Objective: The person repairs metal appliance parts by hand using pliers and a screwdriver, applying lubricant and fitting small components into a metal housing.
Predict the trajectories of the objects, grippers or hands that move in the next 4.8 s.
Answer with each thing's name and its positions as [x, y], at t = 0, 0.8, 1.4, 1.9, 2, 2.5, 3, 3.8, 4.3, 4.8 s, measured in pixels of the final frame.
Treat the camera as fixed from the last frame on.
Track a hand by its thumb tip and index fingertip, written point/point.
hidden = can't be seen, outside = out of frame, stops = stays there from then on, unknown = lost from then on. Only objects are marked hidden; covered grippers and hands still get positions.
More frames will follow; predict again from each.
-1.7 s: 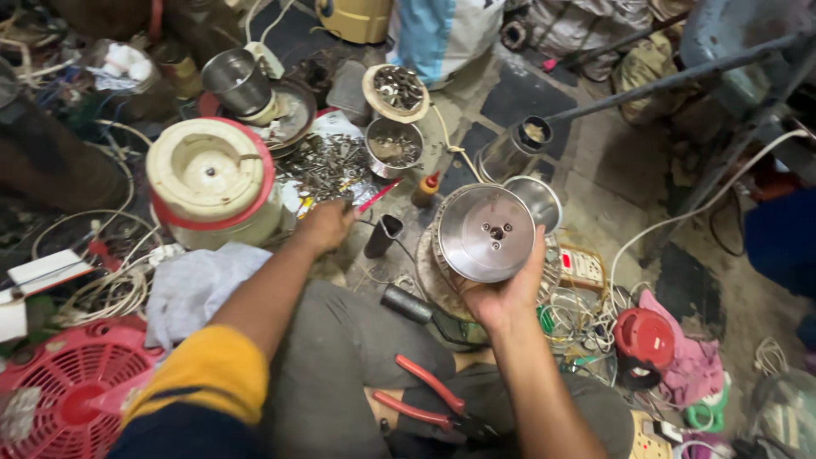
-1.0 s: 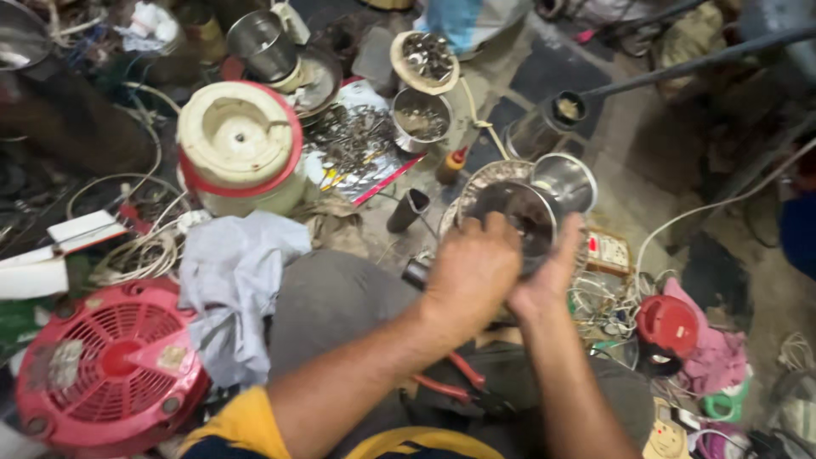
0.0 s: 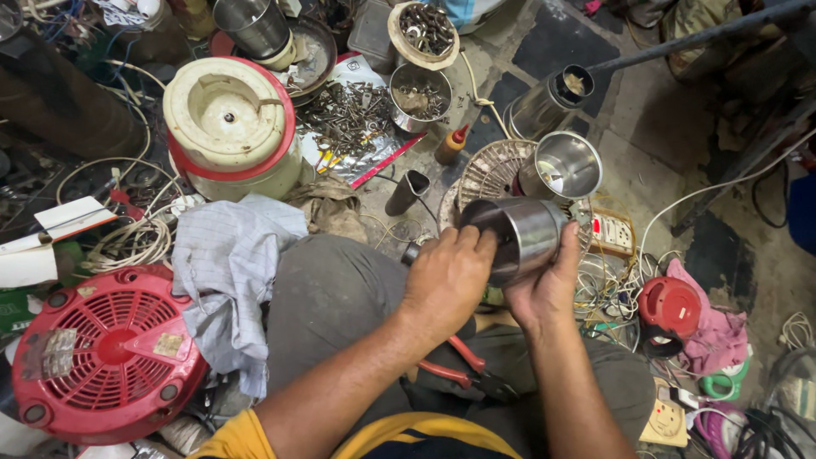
small steel mixer jar: [513, 238] [506, 236] [445, 168] [369, 113] [375, 118] [395, 120] [438, 142] [412, 177] [420, 170] [405, 182]
dark metal pipe piece: [407, 193] [407, 193] [407, 193] [407, 193] [415, 197] [498, 316] [481, 306] stops
left hand: [477, 264]/[482, 242] [485, 249]/[486, 235] [451, 202]/[444, 158] [390, 158]/[372, 126] [393, 162]/[375, 131] [413, 167]/[392, 129] [463, 187]/[458, 143] [431, 202]/[431, 173] [380, 213]/[383, 169] [401, 217]/[400, 154]
right hand: [580, 224]/[531, 208] [568, 222]/[513, 208] [477, 175]/[500, 134] [400, 203]/[416, 155] [413, 211]/[427, 177] [493, 350]/[511, 334] [473, 168]/[482, 109] [417, 181]/[421, 153] [418, 199]/[421, 164] [404, 207]/[408, 172]

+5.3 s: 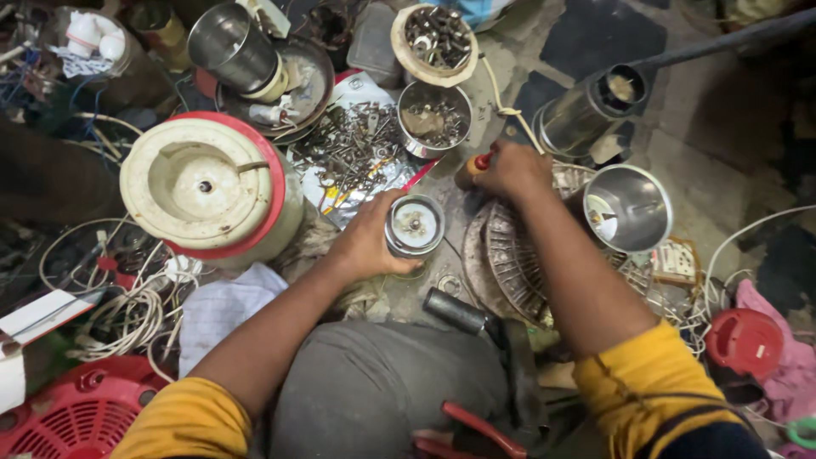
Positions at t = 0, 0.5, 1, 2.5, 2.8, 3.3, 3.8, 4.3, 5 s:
red-handled pliers: [482, 436] [482, 436] [482, 436] [482, 436] [482, 436] [482, 436] [463, 455] [466, 449] [512, 166]
oil bottle with red nozzle: [474, 170] [487, 141] [475, 167] [491, 147] [482, 154] [478, 172] [478, 172] [478, 172] hidden
right hand: [475, 181]/[493, 151] [474, 154]/[495, 137] [467, 193]/[477, 133] [476, 168]/[496, 136] [472, 167]/[499, 146] [490, 374]/[498, 341] outside/[481, 434] outside/[477, 435] [459, 188]/[495, 156]

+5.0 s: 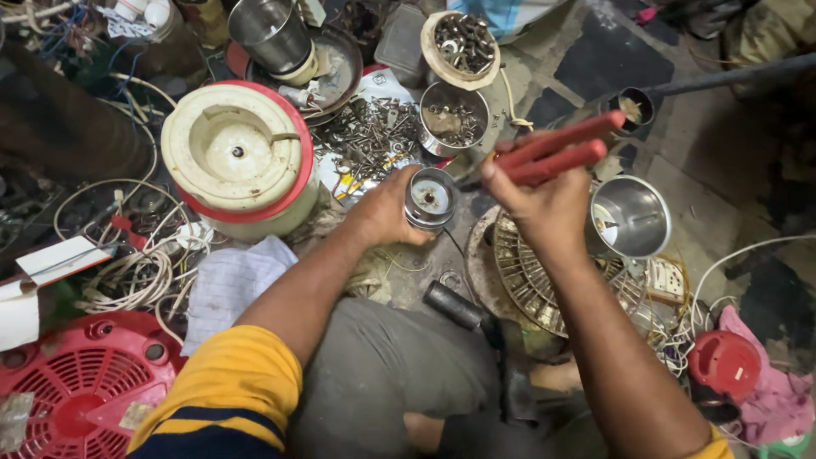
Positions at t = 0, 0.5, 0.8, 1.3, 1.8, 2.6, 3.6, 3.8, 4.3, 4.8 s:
small steel mixer jar: [430, 200] [427, 202] [427, 201] [430, 204] [421, 206] [425, 205] [426, 203] [424, 207] [419, 206] [492, 310]
red-handled pliers: [535, 156] [474, 150] [478, 154] [520, 120] [463, 162] [494, 126] [516, 111] [489, 130] [492, 431] [486, 450]
left hand: [429, 241]/[417, 166] [428, 244]/[418, 168] [427, 243]/[419, 173] [427, 245]/[417, 173] [424, 245]/[417, 175] [423, 245]/[420, 174] [421, 245]/[415, 172] [419, 244]/[414, 170] [431, 246]/[404, 168] [421, 293]/[497, 280]
right hand: [486, 170]/[520, 145] [446, 155]/[471, 137] [451, 155]/[473, 140] [449, 150]/[470, 136] [439, 165]/[454, 150] [447, 157]/[460, 150] [437, 149]/[448, 140] [444, 150]/[451, 140] [509, 453]/[511, 414] [573, 433]/[614, 386]

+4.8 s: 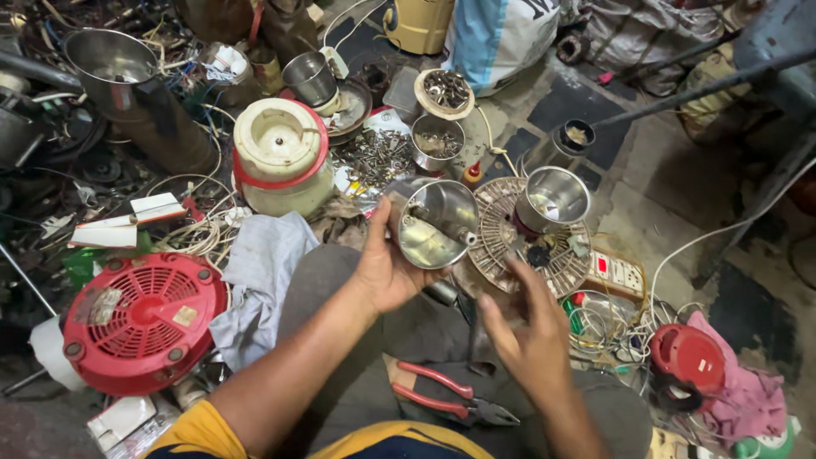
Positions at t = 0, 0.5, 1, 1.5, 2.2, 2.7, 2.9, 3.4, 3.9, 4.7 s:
small steel mixer jar: [431, 222] [434, 231] [433, 242] [430, 245] [406, 246] [408, 244] [410, 243] [414, 252] [411, 252] [417, 264]
steel punch rod: [441, 226] [462, 224] [472, 225] [463, 229] [539, 235] [497, 239] [484, 238] [434, 244] [429, 245] [428, 254]
left hand: [377, 199]/[437, 207] [386, 223]/[441, 229] [377, 220]/[416, 218] [384, 219]/[418, 216] [364, 228]/[395, 222] [366, 227]/[397, 223] [367, 229]/[397, 224] [373, 229]/[402, 229] [372, 229]/[405, 228] [382, 229]/[409, 235]
right hand: [486, 305]/[511, 265] [471, 232]/[476, 215] [476, 229]/[482, 212] [473, 210]/[470, 206] [596, 220]/[573, 217] [521, 237]/[527, 224] [503, 235]/[511, 222] [438, 247]/[453, 227] [429, 248]/[443, 231] [437, 252]/[445, 238]

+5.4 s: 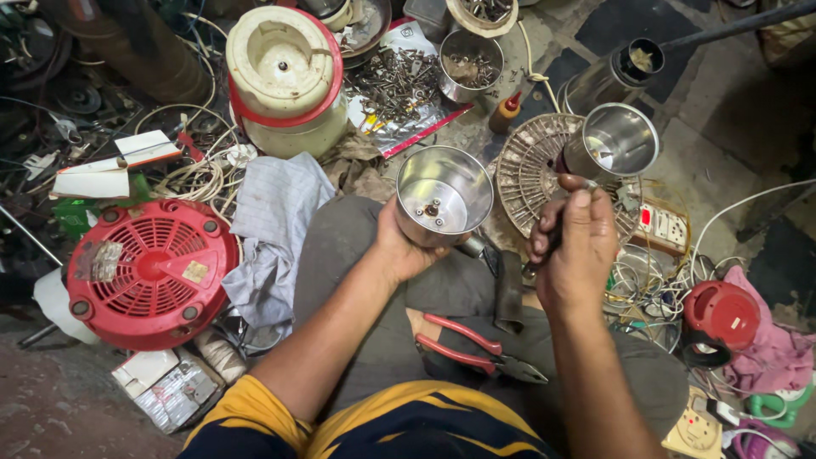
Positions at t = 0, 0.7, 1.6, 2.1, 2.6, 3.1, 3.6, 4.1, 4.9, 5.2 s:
small steel mixer jar: [442, 198] [464, 237] [497, 290] [448, 194] [420, 151] [421, 143] [422, 141] [436, 154] [440, 76] [438, 68]
steel punch rod: [561, 223] hidden hidden [522, 290] [518, 299] [516, 299] [517, 296] [490, 294] [480, 275] hidden
left hand: [404, 187]/[449, 194] [436, 197]/[461, 209] [495, 277]/[495, 236] [403, 147]/[429, 149] [380, 134]/[415, 126] [374, 137]/[407, 134] [375, 135]/[410, 134] [387, 130]/[423, 127] [385, 47]/[423, 38] [393, 62]/[426, 44]
right hand: [584, 194]/[568, 183] [474, 257]/[478, 234] [499, 276]/[480, 271] [521, 246]/[515, 244] [525, 271]/[533, 251] [522, 271]/[519, 263] [513, 279]/[520, 258] [489, 306]/[491, 282] [486, 286]/[492, 249] [466, 147]/[490, 134]

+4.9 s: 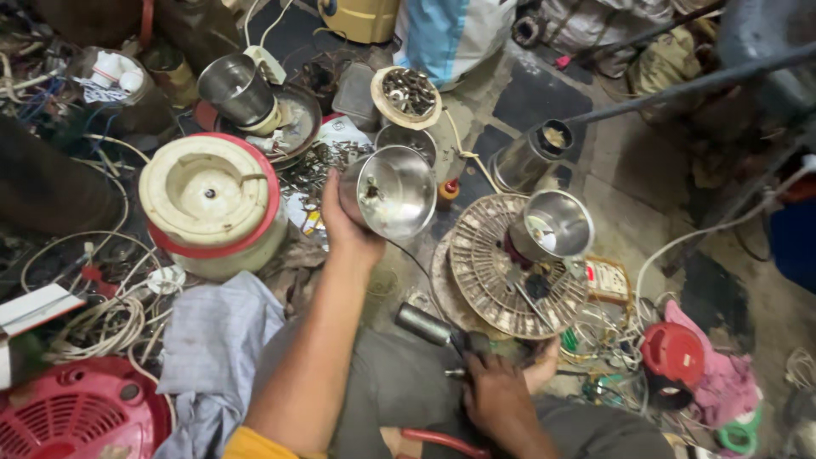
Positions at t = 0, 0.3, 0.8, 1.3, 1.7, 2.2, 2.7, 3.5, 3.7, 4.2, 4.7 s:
small steel mixer jar: [389, 191] [386, 182] [389, 181] [400, 190] [411, 195] [409, 188] [408, 189] [377, 175] [389, 178] [409, 200] [396, 197]
oil bottle with red nozzle: [447, 193] [447, 193] [460, 198] [464, 171] [448, 148] [417, 152] [416, 150] [454, 186] [462, 193] [444, 189] [444, 189]
left hand: [332, 172]/[368, 158] [341, 181]/[371, 162] [335, 190]/[365, 173] [341, 176]/[378, 162] [351, 170]/[384, 166] [349, 175]/[382, 170] [348, 177]/[382, 173] [336, 186]/[373, 172] [336, 182]/[368, 169] [435, 197]/[368, 152] [428, 193]/[360, 150]
right hand: [466, 385]/[465, 344] [422, 243]/[443, 225] [414, 185]/[448, 187] [441, 172]/[457, 169] [478, 166]/[474, 132] [460, 164]/[440, 141] [461, 170]/[451, 139] [446, 196]/[465, 191] [451, 194]/[466, 193] [426, 188]/[412, 183] [448, 204]/[408, 199]

